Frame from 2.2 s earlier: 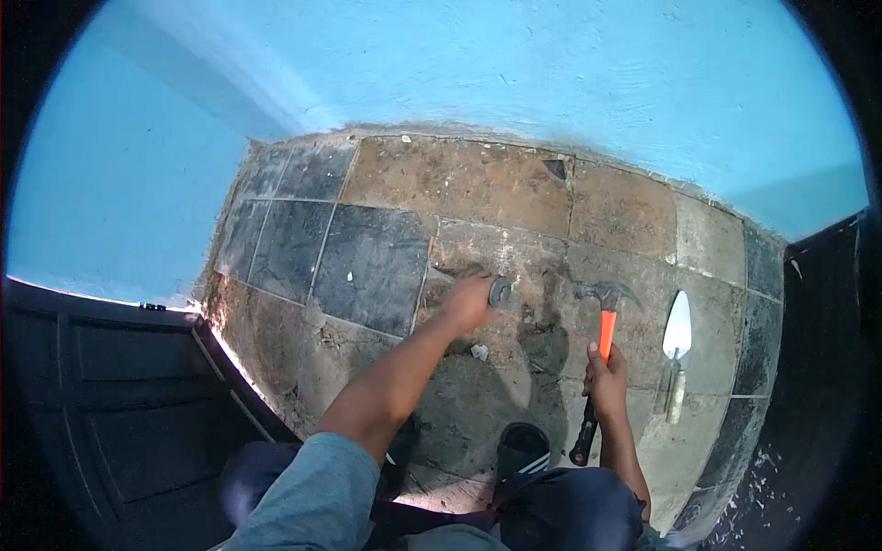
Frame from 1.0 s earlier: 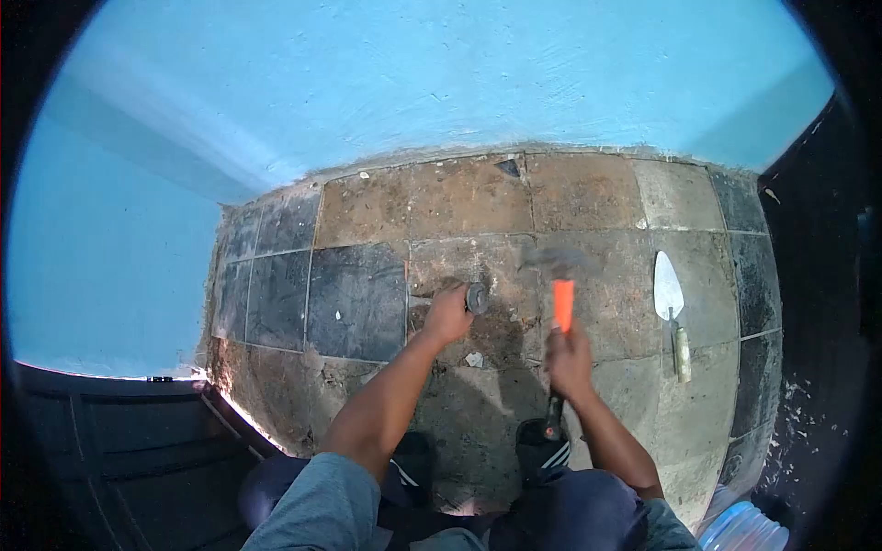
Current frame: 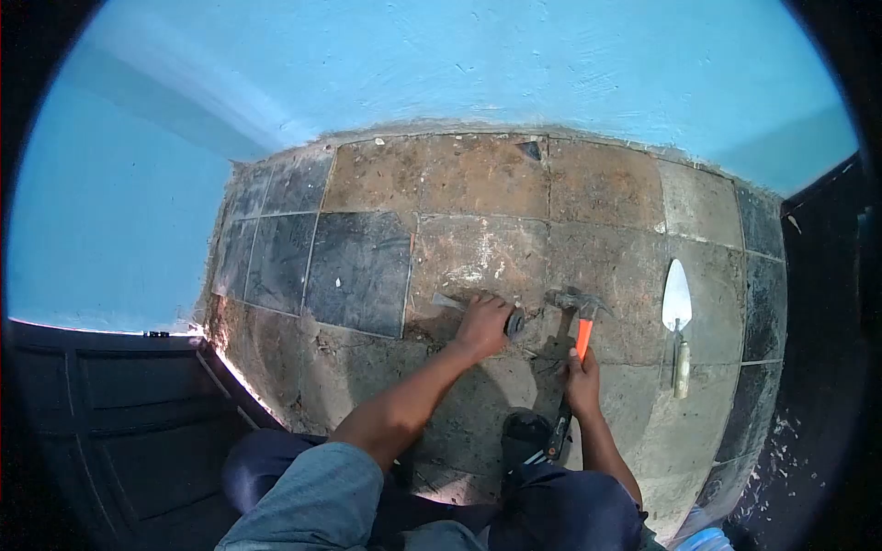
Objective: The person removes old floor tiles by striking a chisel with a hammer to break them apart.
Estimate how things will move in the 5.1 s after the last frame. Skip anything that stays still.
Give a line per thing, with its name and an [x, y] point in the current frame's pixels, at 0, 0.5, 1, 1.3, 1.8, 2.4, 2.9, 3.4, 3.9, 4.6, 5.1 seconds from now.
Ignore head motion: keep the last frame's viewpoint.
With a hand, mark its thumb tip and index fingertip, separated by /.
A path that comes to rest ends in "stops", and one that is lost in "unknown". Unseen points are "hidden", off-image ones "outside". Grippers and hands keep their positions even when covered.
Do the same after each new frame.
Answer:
claw hammer with orange and black handle: [579, 358] [579, 359] [592, 339] [568, 338] [527, 342] [576, 358] [571, 358] [620, 347] [544, 357] [554, 364] [580, 359]
chisel with round hand guard: [480, 314] [454, 282] [456, 281] [454, 277] [457, 282] [455, 298] [456, 295] [455, 298] [456, 302] [453, 294] [459, 305]
left hand: [504, 333]/[509, 311] [478, 292]/[476, 276] [479, 295]/[479, 277] [476, 289]/[476, 270] [480, 293]/[478, 273] [477, 311]/[476, 286] [483, 308]/[479, 287] [476, 311]/[475, 288] [473, 318]/[479, 294] [475, 308]/[474, 291] [485, 325]/[484, 296]
right hand: [573, 349]/[569, 351] [573, 348]/[570, 350] [587, 329]/[586, 327] [561, 324]/[559, 329] [519, 332]/[527, 335] [569, 347]/[565, 354] [565, 347]/[563, 354] [621, 333]/[612, 343] [540, 343]/[534, 347] [547, 352]/[545, 356] [575, 347]/[570, 356]

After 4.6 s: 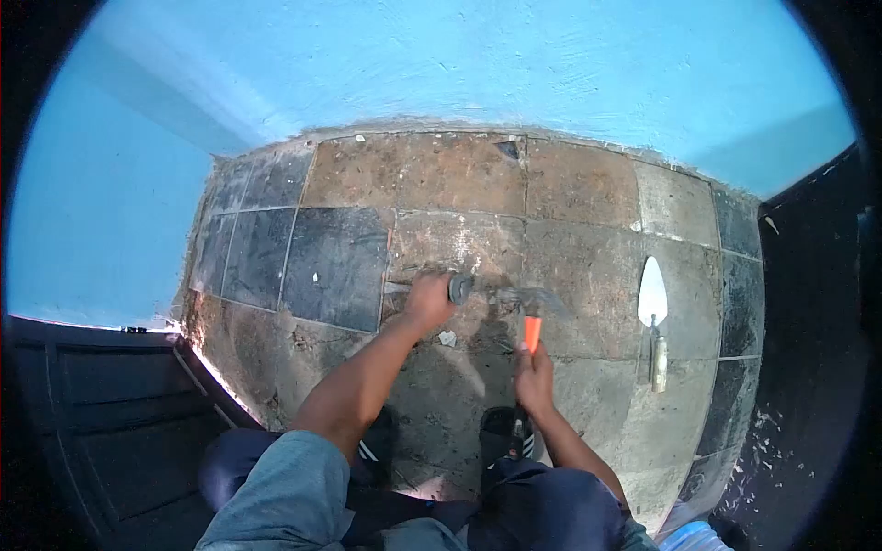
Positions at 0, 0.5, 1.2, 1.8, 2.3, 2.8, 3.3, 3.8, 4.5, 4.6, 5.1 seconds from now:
claw hammer with orange and black handle: [531, 357] [557, 352] [592, 327] [592, 332] [588, 325] [623, 285] [503, 307] [493, 312] [537, 357] stops
chisel with round hand guard: [430, 288] [435, 299] [424, 291] [435, 255] [430, 251] [427, 248] [428, 250] [425, 246] [435, 281] [432, 279] [429, 277]
left hand: [452, 302]/[450, 286] [461, 319]/[460, 290] [449, 310]/[446, 280] [451, 273]/[457, 248] [448, 263]/[452, 239] [447, 257]/[451, 240] [448, 263]/[451, 248] [445, 249]/[449, 237] [461, 297]/[462, 279] [458, 293]/[458, 275] [453, 289]/[453, 270]
right hand: [524, 345]/[521, 349] [552, 341]/[547, 350] [590, 315]/[580, 327] [592, 318]/[582, 334] [589, 310]/[578, 325] [628, 274]/[613, 288] [493, 294]/[503, 301] [486, 291]/[489, 307] [526, 380]/[517, 384] [525, 379]/[516, 382] [533, 366]/[529, 365]

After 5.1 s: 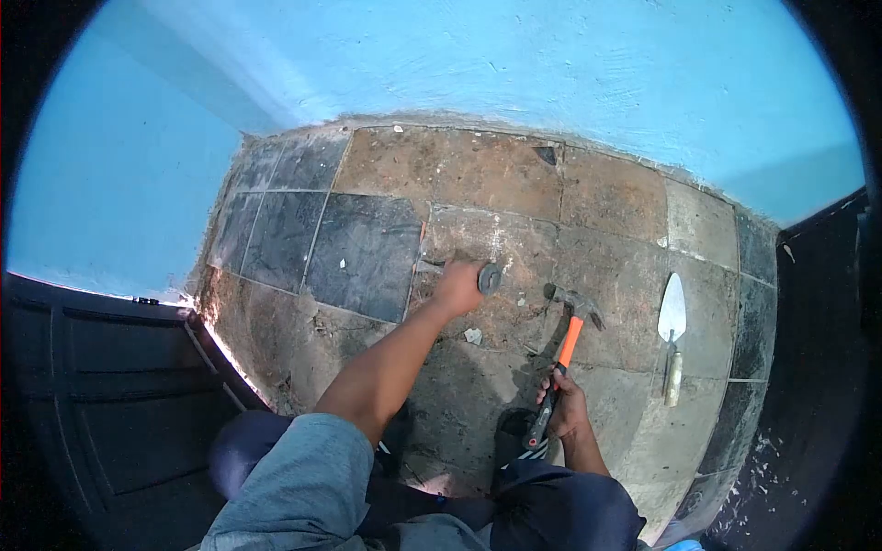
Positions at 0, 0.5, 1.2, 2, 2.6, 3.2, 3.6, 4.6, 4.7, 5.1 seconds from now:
claw hammer with orange and black handle: [564, 362] [642, 333] [667, 325] [570, 362] [605, 354] [573, 352] [558, 363] [601, 363] [636, 353] [531, 374]
chisel with round hand guard: [463, 273] [460, 268] [462, 267] [466, 291] [461, 289] [463, 287] [459, 282] [459, 296] stops
left hand: [486, 287]/[488, 268] [482, 277]/[483, 264] [482, 278]/[484, 261] [490, 306]/[494, 286] [482, 303]/[486, 284] [482, 299]/[486, 284] [482, 297]/[483, 281] [479, 313]/[482, 283] [477, 309]/[482, 281] [480, 309]/[485, 289]
right hand: [557, 370]/[553, 369] [637, 327]/[627, 337] [652, 322]/[644, 327] [559, 358]/[558, 362] [599, 348]/[592, 357] [567, 349]/[561, 354] [544, 365]/[544, 372] [600, 354]/[588, 366] [632, 350]/[616, 360] [524, 369]/[522, 374]

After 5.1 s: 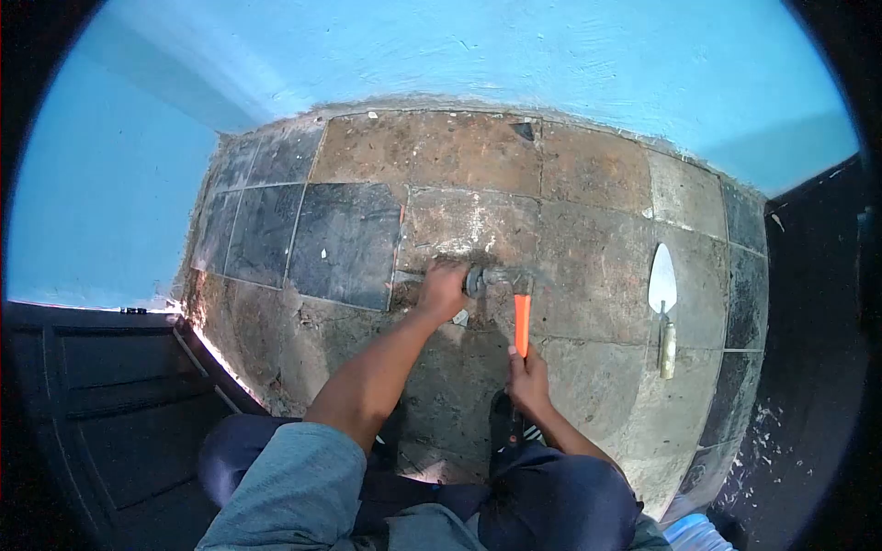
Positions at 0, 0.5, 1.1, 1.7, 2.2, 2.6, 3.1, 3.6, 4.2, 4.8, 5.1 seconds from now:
claw hammer with orange and black handle: [521, 353] [569, 351] [546, 351] [548, 353] [660, 333] [545, 346] [518, 351] [556, 351] [555, 349] [602, 346] [517, 375]
chisel with round hand guard: [444, 280] [440, 275] [448, 308] [446, 289] [446, 286] [447, 288] [443, 284] [447, 304] stops
left hand: [464, 289]/[468, 269] [462, 283]/[463, 267] [468, 317]/[476, 301] [470, 300]/[470, 283] [466, 294]/[470, 277] [468, 298]/[470, 282] [467, 295]/[467, 279] [469, 312]/[472, 298] [469, 308]/[474, 293] stops
right hand: [513, 348]/[512, 353] [555, 350]/[547, 356] [539, 348]/[532, 355] [540, 346]/[536, 359] [661, 326]/[642, 333] [541, 341]/[534, 357] [513, 344]/[509, 358] [553, 342]/[545, 358] [551, 340]/[543, 357] [600, 341]/[585, 355] [512, 369]/[508, 385]

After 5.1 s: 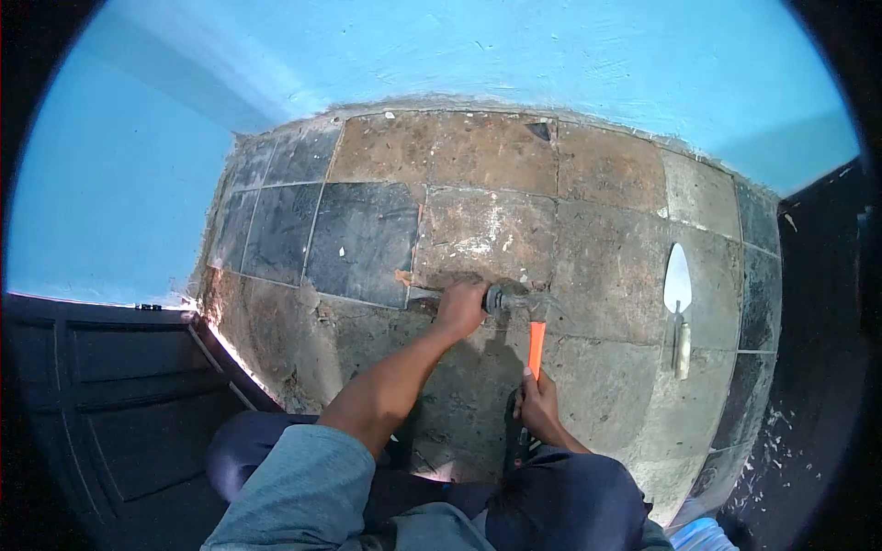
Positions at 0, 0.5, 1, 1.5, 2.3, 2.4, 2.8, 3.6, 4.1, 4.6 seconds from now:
claw hammer with orange and black handle: [533, 373] [604, 365] [622, 345] [517, 374] [628, 354] [622, 355] [609, 350] [607, 342] [643, 309] [539, 305]
chisel with round hand guard: [462, 296] [461, 294] [457, 288] [411, 292] [493, 263] [472, 246] [485, 283] [464, 249] stops
left hand: [485, 306]/[486, 288] [484, 305]/[483, 289] [482, 298]/[480, 281] [441, 296]/[439, 280] [513, 275]/[523, 253] [496, 265]/[498, 233] [506, 289]/[507, 274] [485, 256]/[485, 247] stops
right hand: [529, 367]/[524, 383] [588, 362]/[576, 371] [620, 342]/[605, 352] [512, 373]/[511, 378] [627, 350]/[614, 364] [621, 351]/[610, 365] [605, 347]/[594, 362] [606, 338]/[595, 336] [653, 284]/[642, 291] [532, 290]/[530, 299]

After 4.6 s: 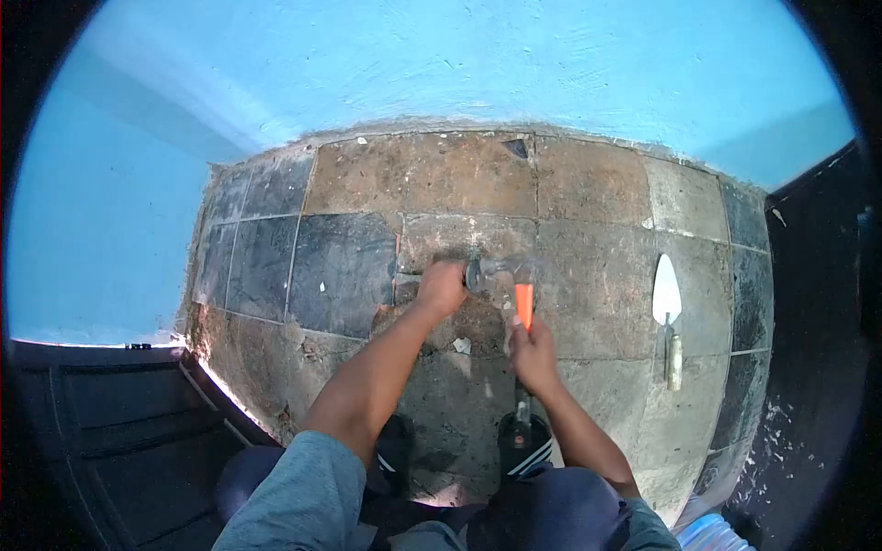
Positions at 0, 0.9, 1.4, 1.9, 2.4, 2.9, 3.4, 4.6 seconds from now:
claw hammer with orange and black handle: [524, 335] [558, 336] [604, 348] [601, 339] [522, 311] [517, 312] [581, 333] [566, 273]
chisel with round hand guard: [444, 277] [431, 285] [448, 254] [446, 238] [444, 242] [446, 244] [454, 242] [442, 234]
left hand: [463, 285]/[464, 276] [452, 293]/[457, 285] [469, 259]/[471, 253] [465, 246]/[465, 239] [463, 250]/[465, 242] [465, 252]/[468, 242] [474, 252]/[478, 242] [472, 234]/[463, 234]
right hand: [515, 321]/[514, 329] [554, 321]/[547, 335] [605, 331]/[595, 345] [603, 322]/[593, 338] [522, 292]/[520, 292] [519, 297]/[521, 306] [576, 316]/[567, 329] [560, 262]/[554, 273]

